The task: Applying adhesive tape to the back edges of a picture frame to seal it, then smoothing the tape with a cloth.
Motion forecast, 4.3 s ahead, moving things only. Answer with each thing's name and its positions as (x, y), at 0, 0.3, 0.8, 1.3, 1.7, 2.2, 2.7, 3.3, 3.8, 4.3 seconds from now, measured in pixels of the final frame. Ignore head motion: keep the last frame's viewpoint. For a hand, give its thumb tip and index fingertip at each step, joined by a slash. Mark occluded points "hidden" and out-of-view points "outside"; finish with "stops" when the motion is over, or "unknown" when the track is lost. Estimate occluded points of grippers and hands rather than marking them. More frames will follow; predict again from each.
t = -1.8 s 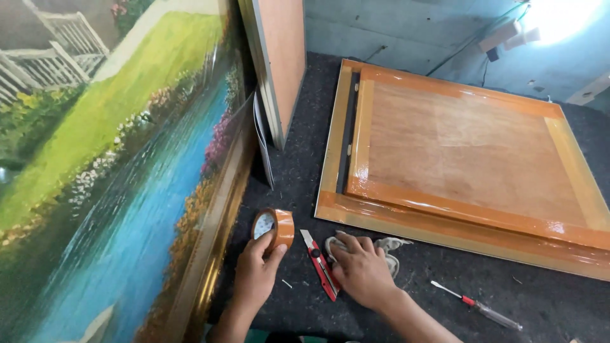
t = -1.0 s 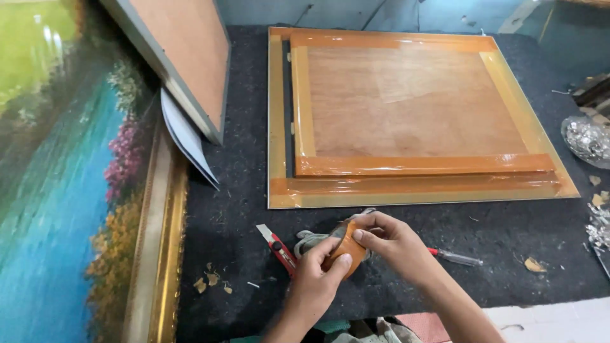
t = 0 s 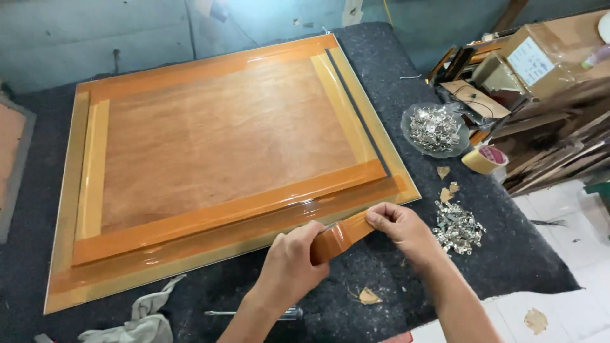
brown packing tape roll: (327, 245) (327, 217) (343, 210) (347, 208) (349, 208) (350, 207) (352, 208) hidden hidden hidden
left hand: (320, 263)/(326, 241) (332, 232)/(328, 201) (357, 221)/(348, 196) (357, 217)/(349, 194) (357, 215)/(350, 196) (357, 215)/(349, 193) (353, 212)/(349, 203) (357, 210)/(353, 204) stops
right hand: (365, 215)/(369, 224) (422, 185)/(419, 188) (422, 188)/(418, 187) (420, 187)/(424, 176) (421, 187)/(425, 177) (423, 188)/(427, 179) (427, 185)/(425, 176) (399, 216)/(406, 182) (365, 241)/(369, 199) (395, 239)/(398, 207)

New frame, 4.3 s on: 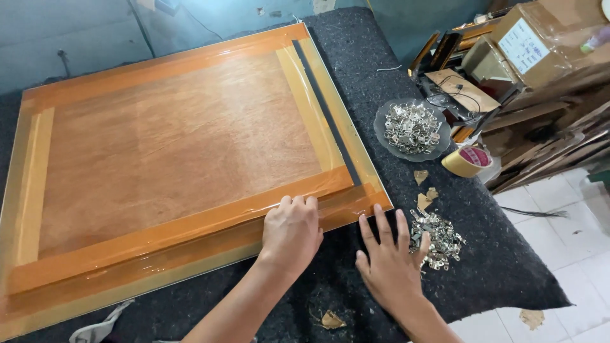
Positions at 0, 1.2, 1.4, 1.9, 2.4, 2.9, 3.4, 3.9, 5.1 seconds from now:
brown packing tape roll: hidden (314, 220) (305, 224) (210, 249) (114, 290) (155, 270) hidden hidden hidden
left hand: (317, 227)/(311, 216) (317, 228)/(308, 213) (313, 233)/(303, 215) (211, 269)/(214, 225) (131, 304)/(125, 276) (165, 282)/(165, 252) (187, 270)/(183, 252) (191, 274)/(188, 246) (206, 262)/(193, 236)
right hand: (360, 253)/(363, 218) (335, 247)/(342, 204) (335, 248)/(342, 205) (328, 247)/(341, 203) (257, 280)/(264, 233) (233, 288)/(237, 243) (201, 297)/(207, 251) (310, 245)/(324, 214) (233, 278)/(227, 245)

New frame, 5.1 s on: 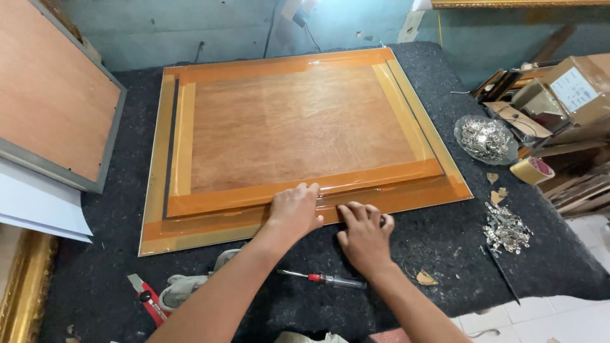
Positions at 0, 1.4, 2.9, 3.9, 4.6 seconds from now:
brown packing tape roll: hidden (186, 218) (94, 247) (99, 242) (99, 241)
grey cloth rag: (187, 288) (187, 288) (187, 288) (187, 286) (245, 226)
left hand: (324, 219)/(313, 197) (195, 235)/(194, 203) (102, 243)/(86, 244) (108, 243)/(97, 239) (110, 242)/(98, 237)
right hand: (346, 234)/(341, 207) (340, 238)/(345, 204) (216, 254)/(227, 219) (171, 321)/(160, 301) (234, 248)/(233, 232)

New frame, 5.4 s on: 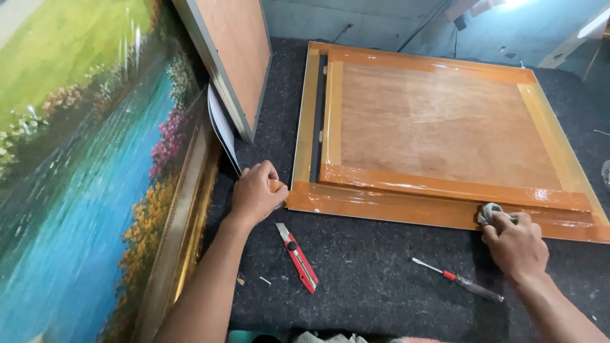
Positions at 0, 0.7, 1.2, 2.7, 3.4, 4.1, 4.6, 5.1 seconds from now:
grey cloth rag: (494, 216) (332, 203) (465, 219) (325, 202) (470, 223) (314, 198) (299, 202) (301, 205)
right hand: (487, 226)/(493, 218) (332, 219)/(328, 204) (456, 231)/(455, 225) (323, 218)/(319, 205) (469, 239)/(464, 229) (310, 213)/(306, 201) (301, 221)/(292, 210) (310, 223)/(294, 213)

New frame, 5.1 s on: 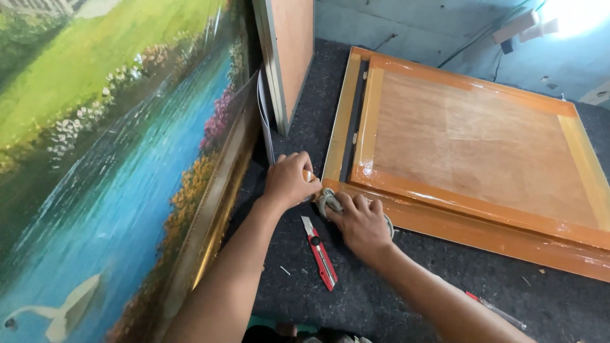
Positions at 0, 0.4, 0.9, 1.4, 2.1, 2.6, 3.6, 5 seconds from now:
brown packing tape roll: (309, 177) (308, 180) (306, 181) (306, 180) (308, 179) (307, 178) (290, 224) (283, 228)
grey cloth rag: (331, 203) (380, 216) (395, 244) (395, 244) (395, 244) (395, 244) (433, 213) (416, 218)
red utility knife: (321, 254) (321, 254) (322, 255) (322, 230) (316, 226) (317, 256) (344, 271) (344, 271)
left hand: (317, 181)/(309, 176) (316, 183)/(308, 176) (316, 181)/(308, 175) (316, 181)/(309, 175) (316, 181)/(308, 174) (319, 183)/(308, 176) (303, 243)/(297, 238) (339, 238)/(336, 205)
right hand: (338, 221)/(323, 209) (371, 230)/(373, 225) (314, 266)/(325, 252) (323, 199)/(315, 220) (318, 197)/(312, 216) (312, 229)/(308, 251) (428, 232)/(431, 213) (405, 239)/(404, 226)

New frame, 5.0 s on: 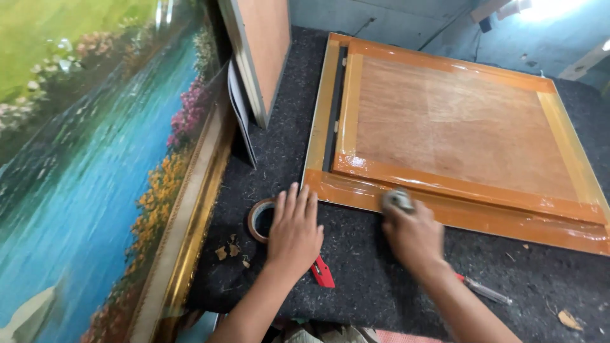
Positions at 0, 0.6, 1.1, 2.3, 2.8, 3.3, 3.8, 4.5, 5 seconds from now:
grey cloth rag: (397, 203) (491, 225) (390, 199) outside (592, 246) outside outside (581, 251) outside
left hand: (320, 228)/(315, 195) (321, 207)/(319, 183) (342, 221)/(341, 199) (550, 270)/(563, 239) (551, 267)/(573, 239) (550, 266)/(574, 239) (547, 265)/(570, 239) (549, 267)/(573, 240) (453, 257)/(459, 220)
right hand: (388, 224)/(387, 212) (480, 241)/(482, 225) (378, 222)/(373, 195) outside (580, 261)/(577, 250) (599, 264)/(599, 258) outside (572, 264)/(566, 254) outside

